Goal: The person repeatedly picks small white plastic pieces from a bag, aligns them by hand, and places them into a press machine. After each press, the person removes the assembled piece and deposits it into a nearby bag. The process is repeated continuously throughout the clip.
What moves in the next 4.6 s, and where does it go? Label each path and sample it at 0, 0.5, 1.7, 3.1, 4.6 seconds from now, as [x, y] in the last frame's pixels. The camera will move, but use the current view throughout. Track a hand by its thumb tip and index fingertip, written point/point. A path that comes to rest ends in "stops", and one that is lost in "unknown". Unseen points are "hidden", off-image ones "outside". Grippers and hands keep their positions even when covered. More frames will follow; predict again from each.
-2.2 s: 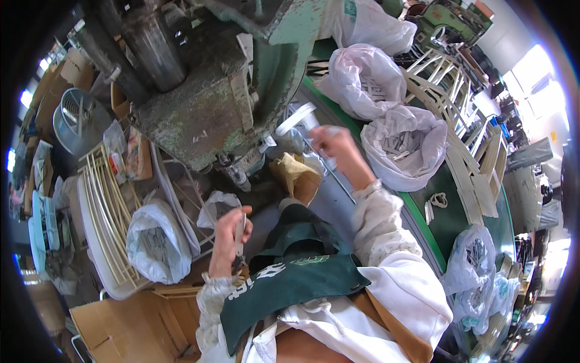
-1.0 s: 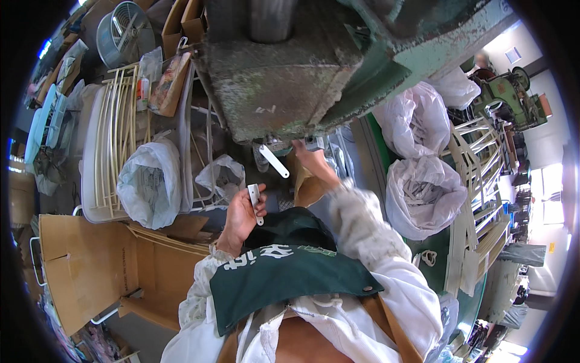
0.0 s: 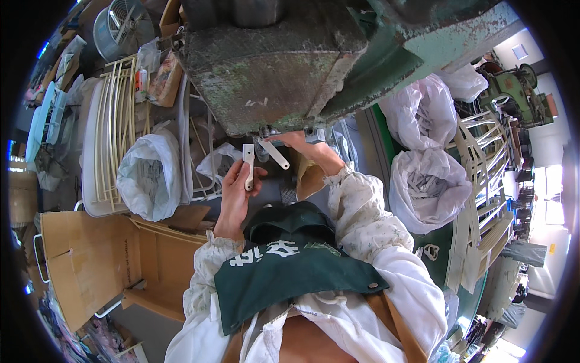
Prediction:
white plastic strip: [248, 166] [253, 155] [430, 112] hidden hidden
white plastic strip: [274, 153] [276, 155] [435, 120] hidden hidden
left hand: [244, 165]/[254, 162] [254, 148]/[262, 153] [221, 190]/[232, 189] [170, 168]/[164, 173] [220, 170]/[232, 166]
right hand: [278, 132]/[272, 129] [276, 156]/[278, 157] [413, 115]/[412, 116] [298, 127]/[297, 124] [275, 143]/[276, 132]

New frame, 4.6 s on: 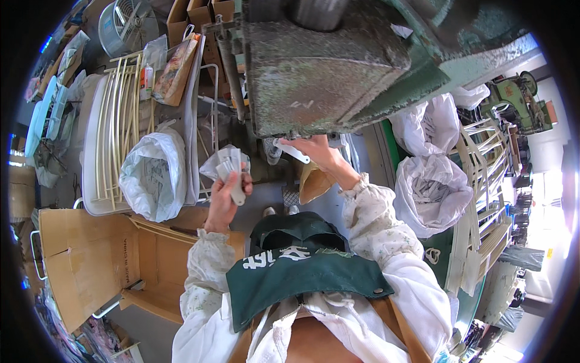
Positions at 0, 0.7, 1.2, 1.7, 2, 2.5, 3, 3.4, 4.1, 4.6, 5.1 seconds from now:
bunch of white plastic strips: hidden [299, 157] [304, 152] [306, 154] [305, 156] [301, 151] [297, 146] hidden hidden [328, 139] [305, 159]
white plastic strip: [293, 152] [293, 152] [290, 156] [289, 157] [288, 159] [425, 116] hidden hidden hidden hidden hidden
bunch of white plastic strips: [231, 180] [261, 182] [255, 158] [247, 161] [247, 161] [222, 176] [236, 178] [227, 178] [246, 171] [246, 167] [247, 166]
white plastic strip: hidden hidden [270, 155] [265, 156] [265, 158] [414, 102] hidden hidden hidden hidden hidden
white plastic strip: hidden hidden hidden hidden hidden hidden [249, 166] [239, 164] [259, 157] [262, 152] [267, 156]
left hand: [232, 171]/[243, 167] [273, 182]/[278, 181] [271, 157]/[275, 160] [262, 163]/[266, 171] [262, 163]/[266, 169] [234, 179]/[237, 180] [248, 169]/[251, 173] [237, 168]/[240, 166] [258, 163]/[261, 161] [261, 158]/[266, 157] [264, 161]/[268, 165]
right hand: [289, 145]/[288, 134] [283, 163]/[284, 158] [290, 158]/[294, 164] [290, 161]/[292, 168] [290, 160]/[292, 169] [421, 126]/[416, 130] [288, 148]/[288, 150] [290, 129]/[288, 121] [295, 128]/[291, 119] [278, 138]/[280, 130] [289, 164]/[290, 170]

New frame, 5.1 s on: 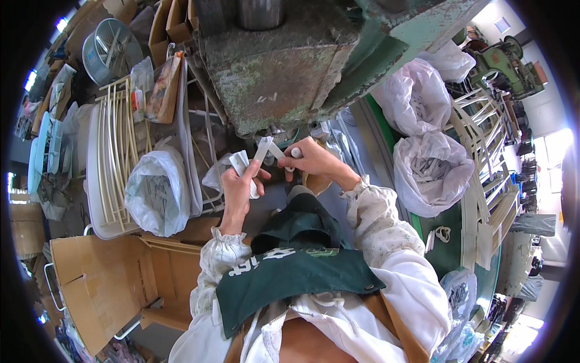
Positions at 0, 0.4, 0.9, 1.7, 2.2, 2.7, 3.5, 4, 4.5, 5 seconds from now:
bunch of white plastic strips: [296, 152] [297, 149] [292, 147] [283, 143] hidden hidden [312, 127] [312, 124] [317, 134] [292, 141]
bunch of white plastic strips: [242, 167] [241, 164] [217, 180] [248, 171] [244, 174] [243, 174] [250, 164] [242, 170] [250, 159] [254, 151]
white plastic strip: [279, 154] [280, 153] [403, 94] hidden hidden hidden hidden hidden hidden hidden
white plastic strip: [260, 155] [259, 153] [388, 84] hidden hidden hidden hidden hidden hidden hidden
left hand: [257, 160]/[262, 164] [255, 159]/[261, 163] [230, 178]/[239, 181] [239, 164]/[253, 156] [249, 171]/[252, 166] [241, 164]/[247, 162] [257, 160]/[261, 160] [246, 166]/[249, 165] [256, 157]/[260, 158] [264, 143]/[267, 144]
right hand: [282, 160]/[284, 165] [281, 159]/[284, 166] [396, 100]/[394, 108] [279, 145]/[274, 146] [283, 133]/[283, 129] [280, 135]/[280, 129] [270, 138]/[270, 135] [271, 139]/[268, 132] [281, 141]/[277, 138] [277, 149]/[281, 149]

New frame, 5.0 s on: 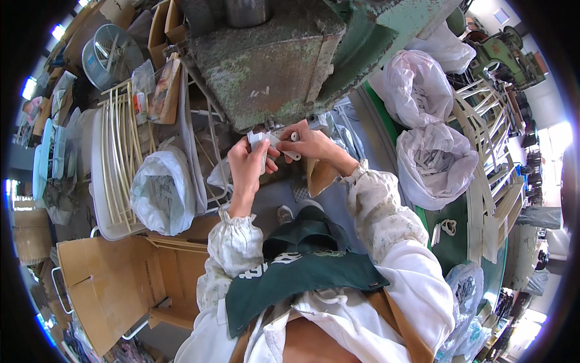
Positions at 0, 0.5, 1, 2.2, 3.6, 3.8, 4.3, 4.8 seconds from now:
bunch of white plastic strips: [295, 137] [303, 146] [304, 144] hidden hidden hidden hidden hidden
bunch of white plastic strips: [257, 148] [247, 161] [247, 160] [246, 167] [247, 151] [257, 146] stops
white plastic strip: hidden hidden hidden [291, 139] [284, 142] [284, 150] stops
left hand: [267, 140]/[270, 141] [258, 156]/[258, 156] [255, 156]/[255, 160] [254, 167]/[257, 163] [255, 151]/[262, 153] [266, 145]/[271, 148] stops
right hand: [280, 145]/[284, 145] [286, 151]/[290, 155] [286, 150]/[290, 157] [294, 126]/[295, 124] [270, 132]/[273, 126] [283, 147]/[285, 149] [283, 147]/[290, 154] [284, 147]/[289, 152]

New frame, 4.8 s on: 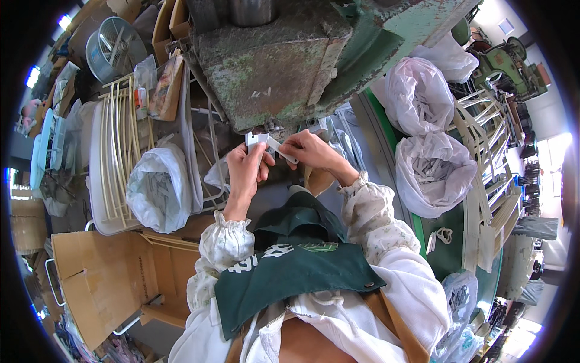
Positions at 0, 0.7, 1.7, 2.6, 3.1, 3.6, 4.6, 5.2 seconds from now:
white plastic strip: [282, 150] [281, 150] [281, 153] [271, 141] [436, 111] hidden hidden hidden
white plastic strip: [261, 145] [257, 146] [258, 153] [266, 140] [439, 103] hidden hidden hidden
white plastic strip: hidden hidden [246, 166] [256, 161] [264, 182] [286, 176] [304, 182] [326, 174]
left hand: [262, 143]/[268, 150] [257, 144]/[263, 150] [256, 156]/[260, 162] [251, 151]/[258, 147] [260, 170]/[268, 167] [286, 164]/[291, 164] [306, 170]/[310, 173] [333, 170]/[334, 174]
right hand: [282, 149]/[287, 155] [282, 150]/[288, 158] [282, 157]/[285, 164] [279, 142]/[273, 135] [444, 110]/[444, 107] [413, 188]/[412, 164] [443, 169]/[439, 167] [442, 167]/[434, 165]

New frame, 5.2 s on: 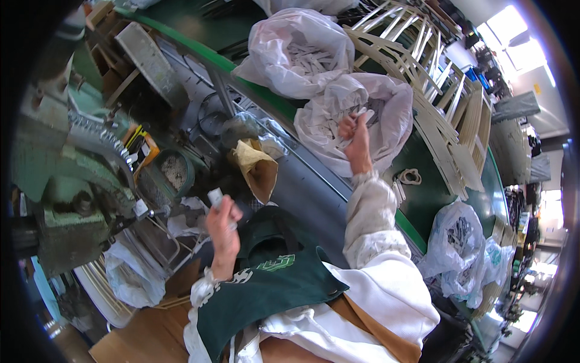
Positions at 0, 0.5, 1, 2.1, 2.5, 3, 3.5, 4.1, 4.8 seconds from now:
white plastic strip: [220, 206] [227, 197] [176, 232] [154, 227] [158, 227] [164, 237] [164, 234] [154, 220] [157, 222]
bunch of white plastic strips: [361, 118] [248, 177] [216, 208] hidden hidden hidden [189, 169] [177, 202] [181, 203]
white plastic strip: hidden hidden [199, 221] [166, 215] [169, 215] stops
left hand: [224, 199]/[230, 201] [228, 191]/[237, 188] [188, 222]/[192, 218] [159, 212]/[164, 212] [164, 212]/[169, 212] [168, 238]/[170, 228] [169, 240]/[174, 231] [152, 224]/[162, 219] [157, 226]/[167, 227]
right hand: [364, 113]/[352, 117] [245, 172]/[241, 189] [207, 218]/[215, 223] [188, 167]/[184, 161] [184, 171]/[179, 163] [191, 167]/[183, 158] [164, 200]/[171, 195] [172, 220]/[180, 217] [173, 218]/[181, 222]

